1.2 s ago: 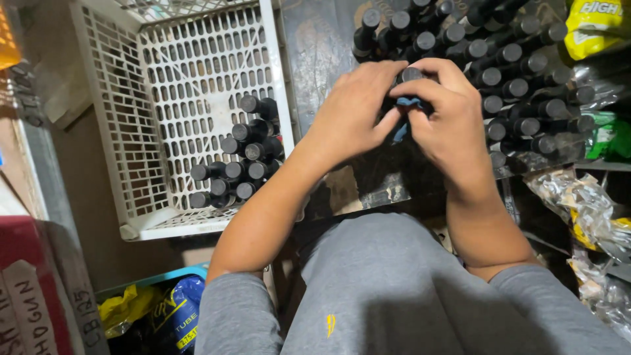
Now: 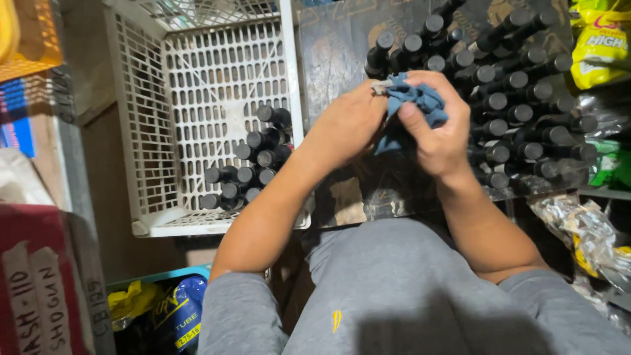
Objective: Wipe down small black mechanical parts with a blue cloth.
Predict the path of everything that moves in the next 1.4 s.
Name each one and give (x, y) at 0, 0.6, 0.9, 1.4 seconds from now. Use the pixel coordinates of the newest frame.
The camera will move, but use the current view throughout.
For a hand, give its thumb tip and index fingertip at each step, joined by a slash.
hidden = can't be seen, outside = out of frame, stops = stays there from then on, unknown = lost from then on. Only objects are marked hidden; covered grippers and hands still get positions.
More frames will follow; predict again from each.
blue cloth: (412, 104) (409, 135) (413, 146) (402, 141)
left hand: (375, 113)/(380, 105) (384, 115)/(383, 99) (378, 121)/(375, 99) (387, 120)/(386, 99)
right hand: (397, 106)/(403, 87) (397, 104)/(399, 92) (390, 115)/(389, 97) (415, 89)/(401, 94)

